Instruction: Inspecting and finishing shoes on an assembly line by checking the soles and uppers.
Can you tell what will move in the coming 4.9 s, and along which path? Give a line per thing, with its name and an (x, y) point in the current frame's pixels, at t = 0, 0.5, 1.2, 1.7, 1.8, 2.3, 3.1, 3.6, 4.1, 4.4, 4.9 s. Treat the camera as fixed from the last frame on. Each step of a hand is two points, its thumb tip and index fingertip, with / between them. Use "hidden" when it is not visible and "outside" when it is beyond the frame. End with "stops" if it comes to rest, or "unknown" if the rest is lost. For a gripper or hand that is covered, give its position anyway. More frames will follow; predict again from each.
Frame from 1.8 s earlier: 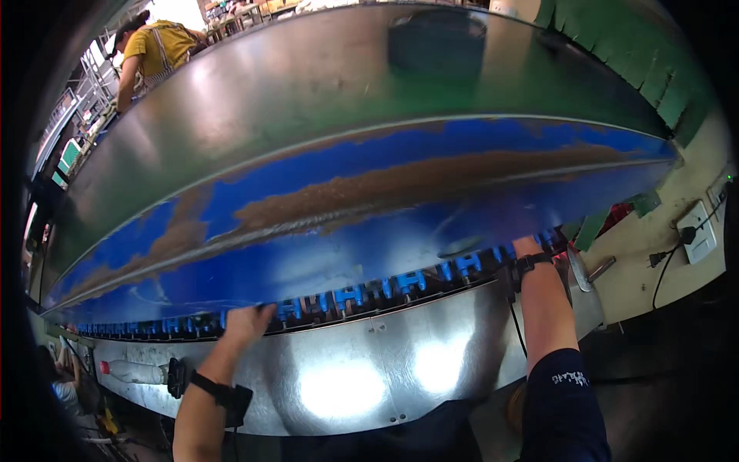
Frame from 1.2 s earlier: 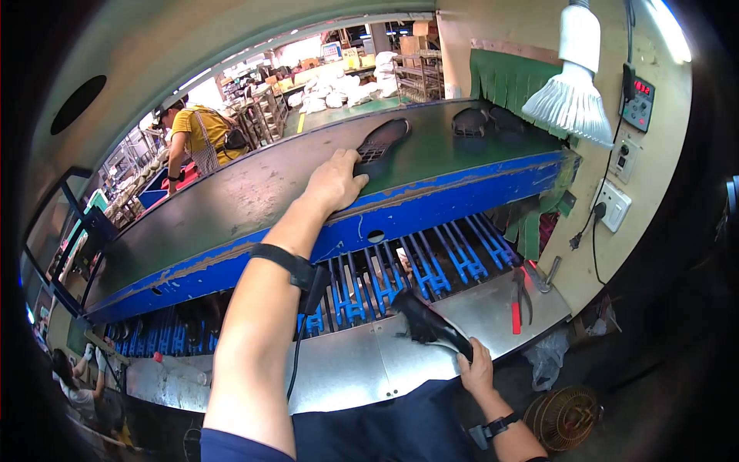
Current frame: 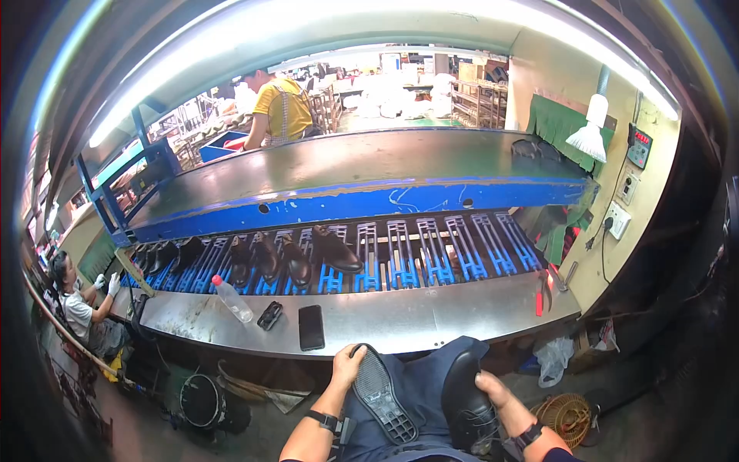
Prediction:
black lace-up shoe upper on a last: (468, 402) (464, 394) (437, 420) (439, 421) (439, 422) (445, 420) (465, 402) (475, 400) (432, 384) (412, 404) (408, 409)
black rubber shoe sole: (382, 395) (382, 398) (403, 400) (407, 400) (408, 402) (415, 398) (429, 386) (451, 377) (415, 335) (417, 370) (415, 378)
left hand: (365, 350)/(363, 348) (333, 349)/(379, 348) (395, 379)/(431, 378) (401, 383)/(433, 380) (402, 386)/(434, 381) (430, 419)/(428, 381) (455, 406)/(439, 361) (457, 388)/(454, 353) (427, 377)/(416, 355) (387, 382)/(403, 366) (370, 375)/(398, 375)
right hand: (474, 376)/(461, 376) (482, 376)/(454, 388) (459, 416)/(432, 420) (460, 416)/(438, 424) (461, 417)/(440, 425) (464, 416)/(441, 423) (481, 392)/(449, 400) (484, 384)/(456, 389) (451, 393)/(447, 393) (422, 394)/(433, 367) (444, 425)/(439, 397)

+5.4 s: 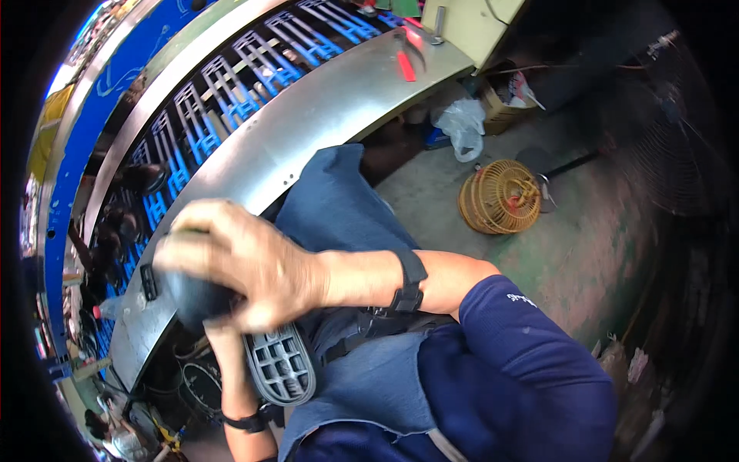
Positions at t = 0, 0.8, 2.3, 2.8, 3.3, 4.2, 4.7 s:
black lace-up shoe upper on a last: (202, 289) (261, 227) (274, 268) (291, 265) (353, 251) (181, 164) (159, 164)
black rubber shoe sole: (277, 360) (269, 247) hidden (338, 293) hidden hidden hidden
black lace-up shoe upper on a last: hidden hidden hidden hidden hidden (348, 10) (319, 28)
left hand: (215, 291)/(230, 273) (266, 244)/(248, 229) (252, 258)/(250, 235) (252, 278)/(289, 261) (348, 288)/(322, 239) (172, 148)/(170, 154) (210, 167)/(196, 141)
right hand: (230, 315)/(187, 260) (279, 241)/(272, 212) (257, 245)/(248, 205) (356, 243)/(340, 222) (368, 193)/(360, 215) (354, 35)/(363, 33) (321, 34)/(329, 35)

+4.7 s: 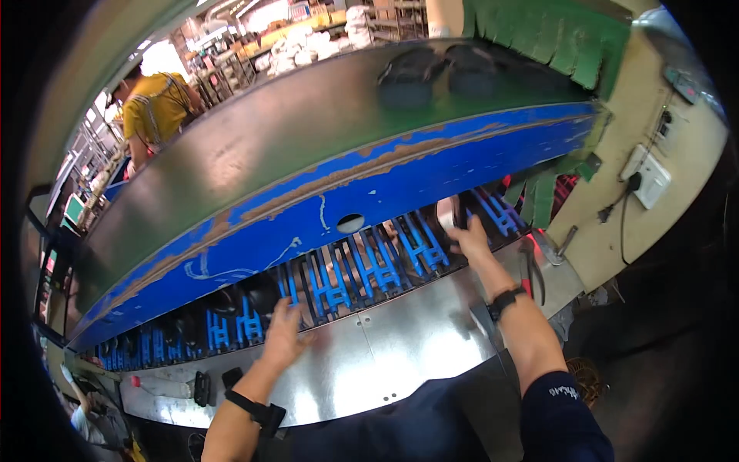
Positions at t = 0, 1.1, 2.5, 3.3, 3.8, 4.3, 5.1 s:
black lace-up shoe upper on a last: (454, 216) (431, 321) outside outside outside outside outside
black rubber shoe sole: (410, 72) (536, 163) outside outside outside outside outside
left hand: (309, 337)/(300, 305) (488, 257)/(474, 230) outside outside outside outside outside
right hand: (453, 222)/(458, 221) (457, 345)/(470, 323) outside outside outside outside outside

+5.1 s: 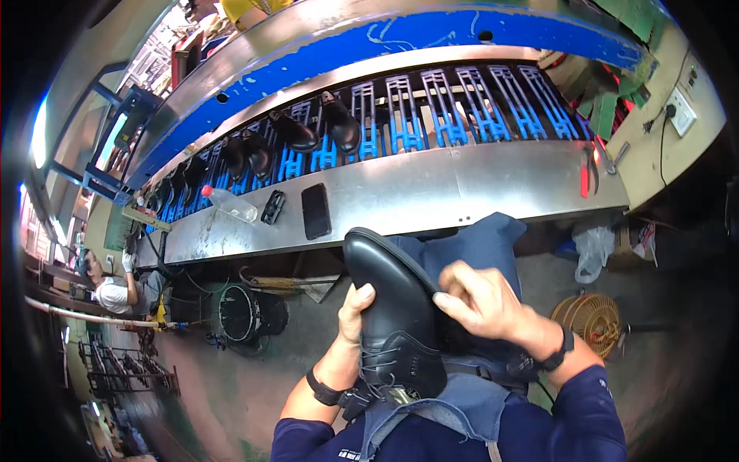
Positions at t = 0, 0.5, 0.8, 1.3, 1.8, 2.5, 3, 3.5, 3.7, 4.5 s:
black lace-up shoe upper on a last: (396, 318) (405, 317) (416, 297) (413, 250) (430, 249) (424, 232) (428, 244) (455, 277) (485, 296) (455, 292)
black rubber shoe sole: (410, 263) (421, 269) (440, 260) (411, 299) (430, 303) (424, 250) (418, 263) (453, 310) (478, 332) (414, 268)
left hand: (364, 286)/(399, 271) (367, 275)/(411, 274) (386, 243)/(421, 248) (401, 298)/(395, 264) (430, 321)/(424, 294) (426, 260)/(416, 239) (424, 280)/(421, 238) (437, 333)/(433, 261) (453, 350)/(460, 277) (461, 310)/(393, 242)
right hand: (435, 302)/(437, 284) (432, 321)/(443, 274) (451, 343)/(438, 305) (404, 266)/(411, 220) (428, 250)/(433, 221) (433, 262)/(440, 232) (437, 253)/(423, 231) (493, 275)/(449, 276) (541, 264)/(491, 247) (483, 344)/(466, 274)

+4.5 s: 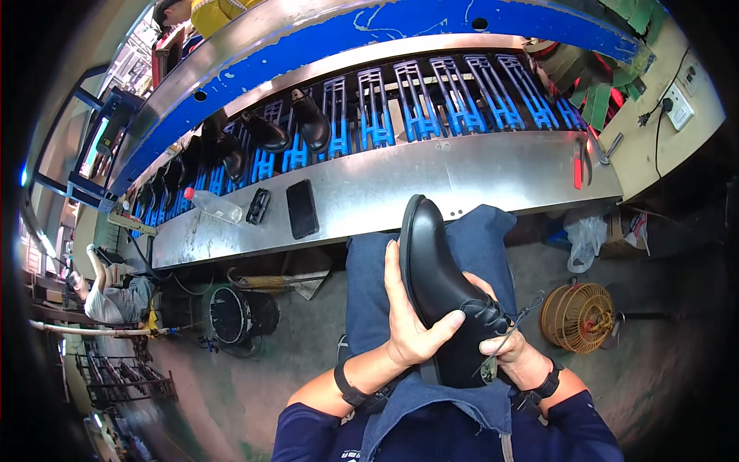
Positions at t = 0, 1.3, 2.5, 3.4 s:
black lace-up shoe upper on a last: (453, 295) (451, 280) (490, 304) (486, 273)
black rubber shoe sole: (409, 271) (450, 215) hidden hidden
left hand: (459, 314)/(386, 244) (457, 259)/(441, 210) (453, 311)/(492, 277) (477, 330)/(466, 261)
right hand: (484, 348)/(462, 273) (450, 244)/(451, 202) (529, 278)/(511, 279) (550, 208)/(514, 216)

